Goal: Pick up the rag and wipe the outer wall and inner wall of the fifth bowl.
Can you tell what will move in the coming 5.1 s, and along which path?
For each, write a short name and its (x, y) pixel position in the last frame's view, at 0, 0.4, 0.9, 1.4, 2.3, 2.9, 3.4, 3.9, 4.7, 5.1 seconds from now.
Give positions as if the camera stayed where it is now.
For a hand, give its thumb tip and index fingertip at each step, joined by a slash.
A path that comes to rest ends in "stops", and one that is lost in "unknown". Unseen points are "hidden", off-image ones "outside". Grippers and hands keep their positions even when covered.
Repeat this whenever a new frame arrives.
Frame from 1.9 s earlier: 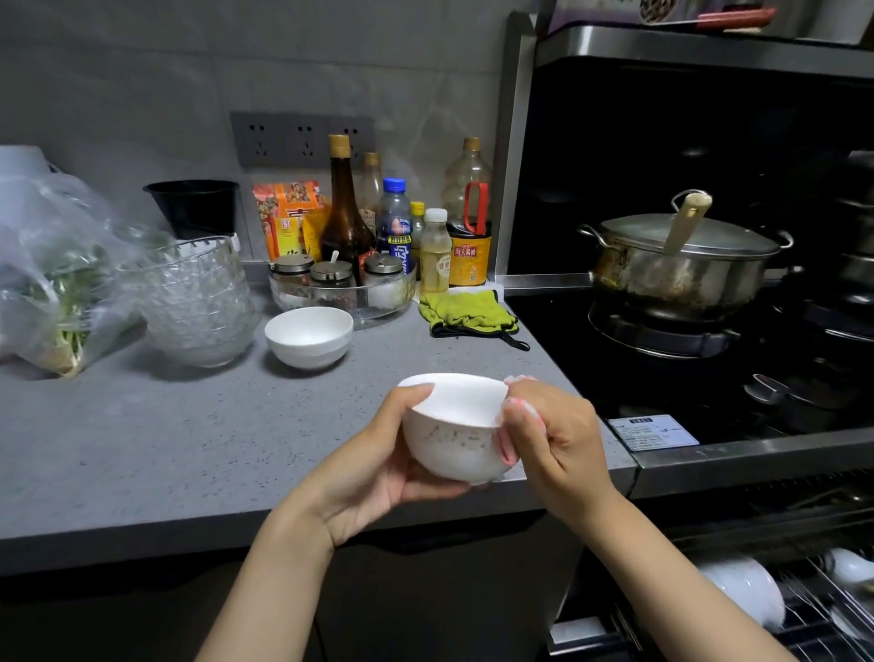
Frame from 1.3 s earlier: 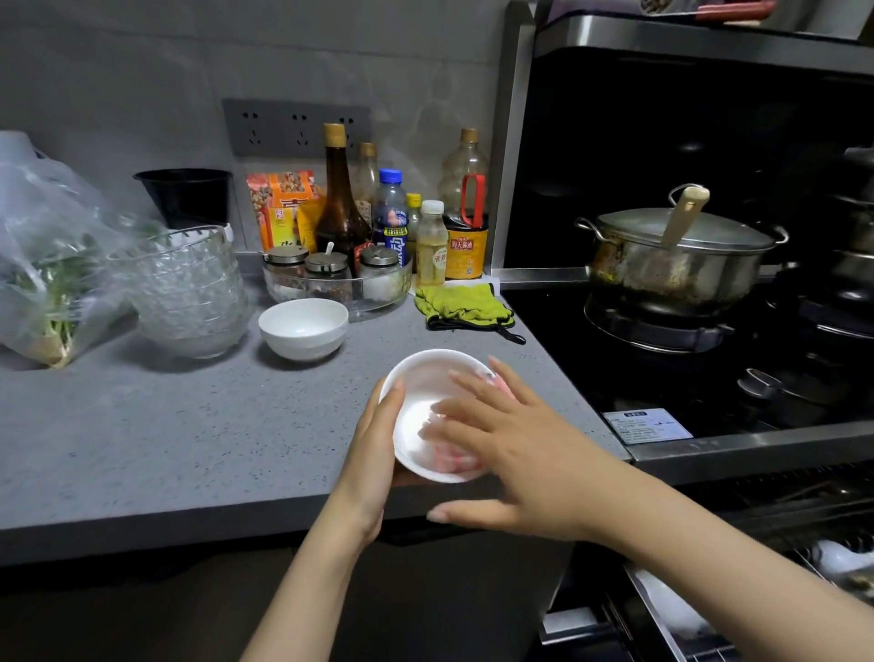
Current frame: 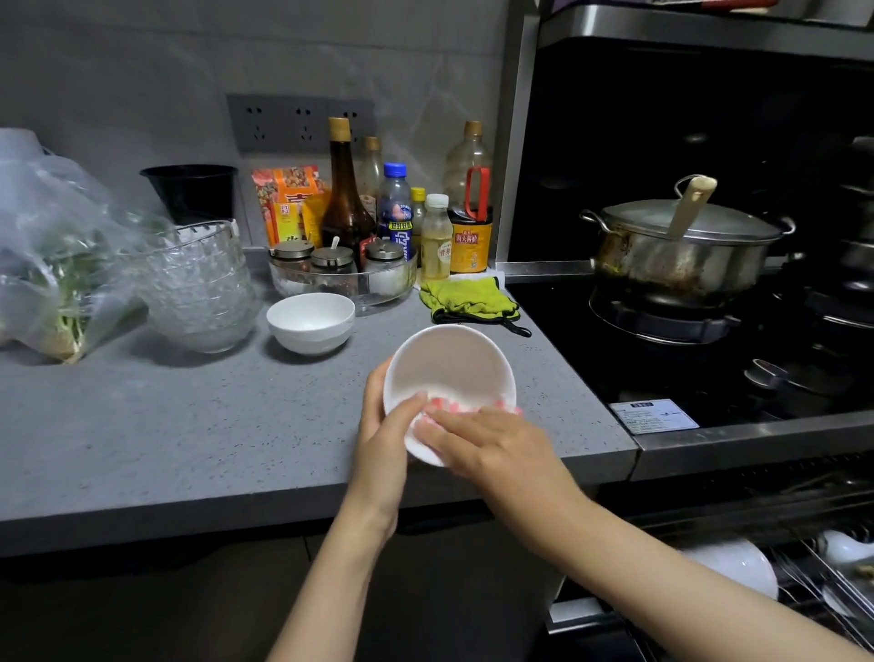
white bowl with speckled trim and blue stamp: (449, 386) (440, 408) (436, 415) (433, 403) (444, 434) (442, 442) (444, 411) (440, 400) (445, 356) (414, 354)
pink and white striped rag: (462, 408) (467, 412) (464, 423) (466, 402) (472, 404) (458, 427) (436, 437) (434, 423) (512, 381) (505, 368)
left hand: (423, 386)/(422, 354) (417, 388)/(418, 352) (409, 389)/(418, 359) (416, 376)/(420, 347) (431, 376)/(450, 376) (420, 383)/(447, 395) (407, 377)/(440, 384) (396, 368)/(433, 376) (392, 342)/(437, 339) (352, 324)/(382, 316)
right hand: (456, 446)/(425, 431) (465, 445)/(444, 434) (459, 464)/(434, 450) (463, 439)/(441, 423) (494, 432)/(456, 416) (489, 464)/(443, 424) (450, 509)/(445, 448) (468, 492)/(440, 448) (472, 322)/(441, 328) (514, 322)/(483, 333)

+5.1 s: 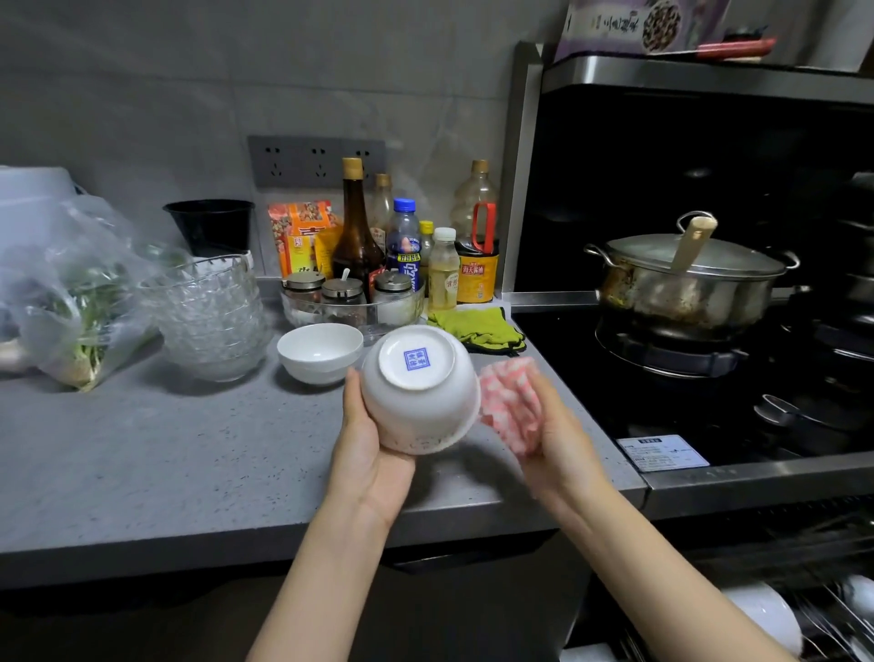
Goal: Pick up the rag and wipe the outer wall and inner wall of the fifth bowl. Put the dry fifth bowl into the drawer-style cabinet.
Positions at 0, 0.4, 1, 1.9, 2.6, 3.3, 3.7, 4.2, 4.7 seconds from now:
white bowl with speckled trim and blue stamp: (421, 389) (427, 405) (423, 379) (379, 401) (729, 568) outside (844, 594) (800, 615) (789, 614)
pink and white striped rag: (511, 404) (456, 381) (448, 403) (520, 439) (526, 441) stops
left hand: (360, 359)/(390, 351) (381, 359)/(415, 363) (370, 338)/(415, 346) (341, 355)/(368, 364) (719, 504)/(722, 520) (799, 643)/(762, 578) (818, 658)/(779, 586) outside/(771, 606) (810, 661)/(779, 596)
right hand: (519, 359)/(489, 369) (460, 378)/(445, 335) (442, 414)/(430, 350) (500, 445)/(506, 406) (791, 584)/(713, 489) outside (843, 577)/(838, 561) (786, 588)/(776, 581) (778, 598)/(772, 585)

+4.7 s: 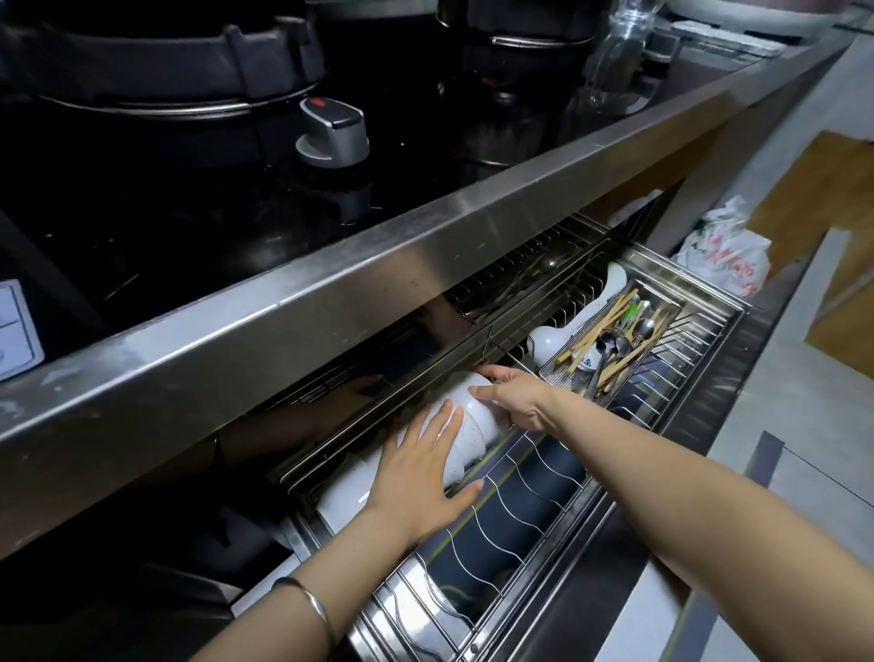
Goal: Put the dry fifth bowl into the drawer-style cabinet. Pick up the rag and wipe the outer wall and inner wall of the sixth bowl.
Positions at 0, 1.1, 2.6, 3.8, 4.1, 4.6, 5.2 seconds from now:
white bowl with speckled trim and blue stamp: (479, 407) (480, 506) hidden hidden hidden hidden hidden
left hand: (481, 481)/(461, 403) (518, 502)/(503, 371) unknown
right hand: (469, 395)/(468, 378) (579, 393)/(557, 333) unknown

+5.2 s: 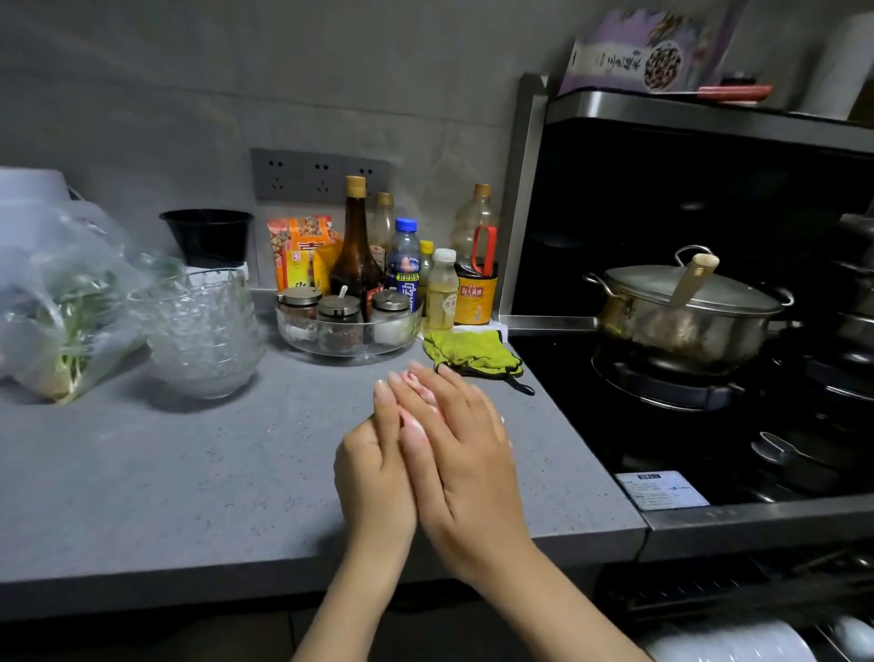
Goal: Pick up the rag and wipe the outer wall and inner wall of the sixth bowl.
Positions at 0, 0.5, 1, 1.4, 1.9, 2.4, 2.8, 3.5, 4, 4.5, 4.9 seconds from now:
white bowl with ridged rim and swirl pattern: (446, 442) (431, 495) (420, 501) (420, 491) (432, 518) (437, 540) (432, 525) (426, 505) (431, 526) (413, 505) (416, 501)
pink and white striped rag: (417, 396) (502, 486) (437, 434) (448, 429) (485, 466) (456, 447) (403, 466) (468, 435) (486, 451) (442, 460) (462, 443)
left hand: (382, 377)/(434, 424) (376, 409)/(401, 470) (367, 391)/(390, 477) (348, 408)/(394, 471) (370, 414)/(380, 496) (422, 423)/(392, 506) (365, 412)/(402, 476) (374, 401)/(382, 484) (384, 405)/(368, 491) (358, 406)/(381, 487) (350, 415)/(368, 492)
right hand: (414, 419)/(392, 374) (453, 384)/(480, 459) (455, 410)/(409, 409) (462, 414)/(430, 377) (462, 396)/(471, 479) (434, 424)/(461, 493) (411, 464)/(393, 397) (472, 402)/(431, 433) (450, 402)/(481, 491) (455, 437)/(423, 386) (473, 420)/(438, 375)

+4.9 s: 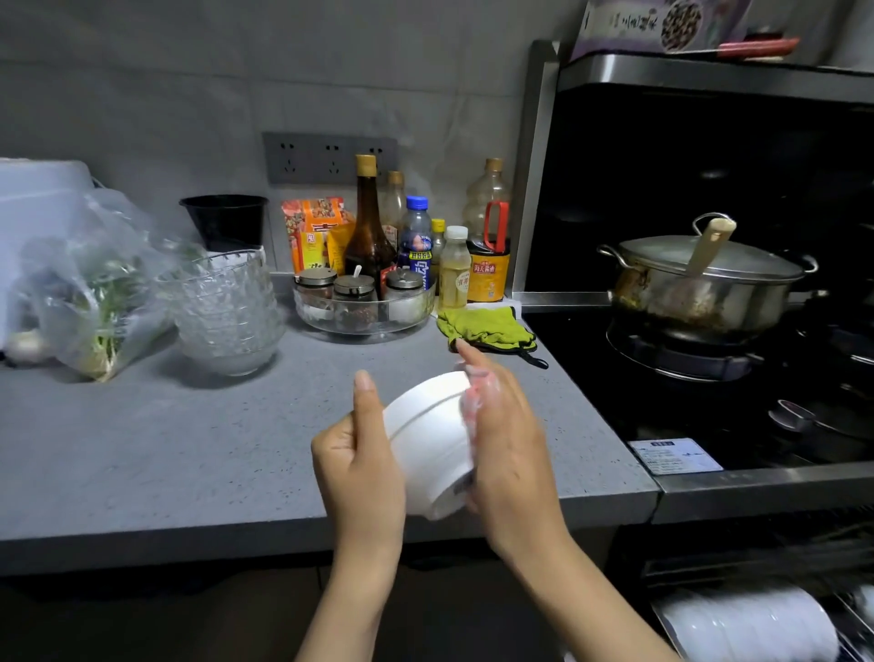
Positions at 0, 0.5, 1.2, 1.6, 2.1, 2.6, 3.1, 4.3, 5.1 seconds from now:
white bowl with ridged rim and swirl pattern: (430, 445) (421, 459) (444, 465) (412, 421) (419, 449) (434, 468) (458, 469) (442, 466) (449, 460)
pink and white striped rag: (474, 403) (477, 397) (480, 403) (426, 418) (427, 419) (498, 436) (496, 405) (498, 431) (488, 418)
left hand: (368, 376)/(386, 451) (355, 384)/(373, 452) (413, 362)/(384, 455) (389, 371)/(423, 434) (395, 370)/(413, 461) (394, 390)/(414, 440) (430, 365)/(406, 453) (387, 384)/(407, 448) (384, 361)/(409, 438)
right hand: (484, 380)/(450, 340) (473, 356)/(463, 424) (478, 365)/(478, 439) (428, 410)/(412, 350) (436, 399)/(407, 374) (472, 366)/(493, 442) (492, 362)/(492, 441) (482, 365)/(489, 441) (503, 389)/(450, 376)

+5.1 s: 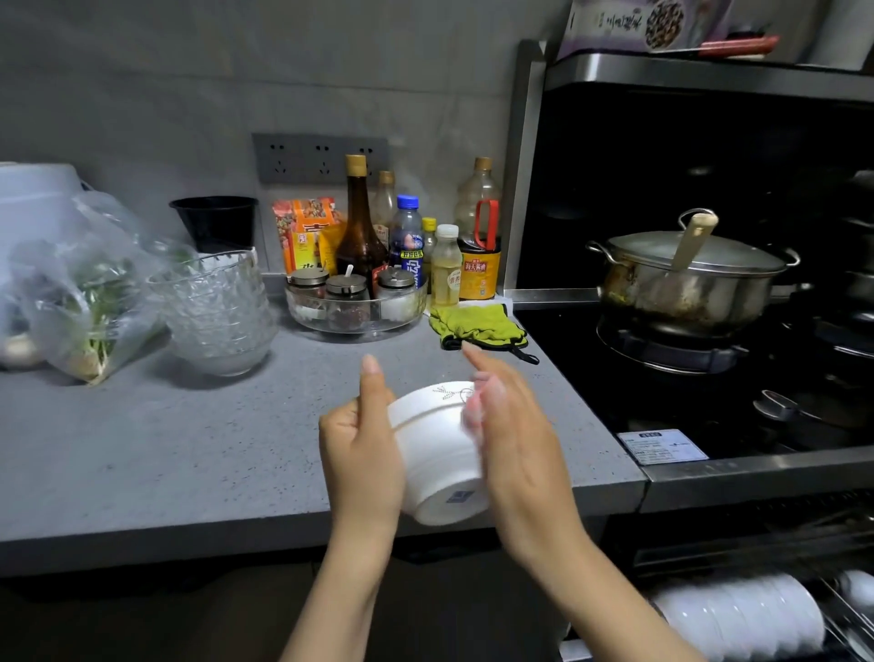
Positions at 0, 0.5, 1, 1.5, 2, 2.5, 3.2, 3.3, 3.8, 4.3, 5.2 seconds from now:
white bowl with ridged rim and swirl pattern: (438, 452) (420, 443) (438, 459) (458, 408) (430, 417) (450, 434) (430, 429) (437, 422) (428, 423) (433, 419) (431, 439)
pink and white striped rag: (475, 410) (449, 427) (491, 422) (515, 413) (443, 463) (405, 456) (440, 466) (444, 458) (436, 457) (449, 447) (441, 476)
left hand: (374, 356)/(399, 432) (356, 363)/(396, 436) (418, 379)/(413, 423) (416, 358)/(462, 397) (407, 428)/(430, 400) (402, 414)/(425, 420) (385, 402)/(396, 388) (398, 405)/(406, 382) (393, 413)/(396, 382) (397, 415)/(400, 378) (398, 402)/(414, 388)
right hand: (489, 381)/(438, 370) (462, 398)/(440, 343) (482, 363)/(489, 439) (497, 382)/(481, 423) (432, 443)/(441, 434) (413, 529)/(397, 461) (439, 484)/(426, 457) (438, 479)/(427, 455) (432, 469)/(419, 456) (450, 452)/(432, 451) (443, 474)/(433, 466)

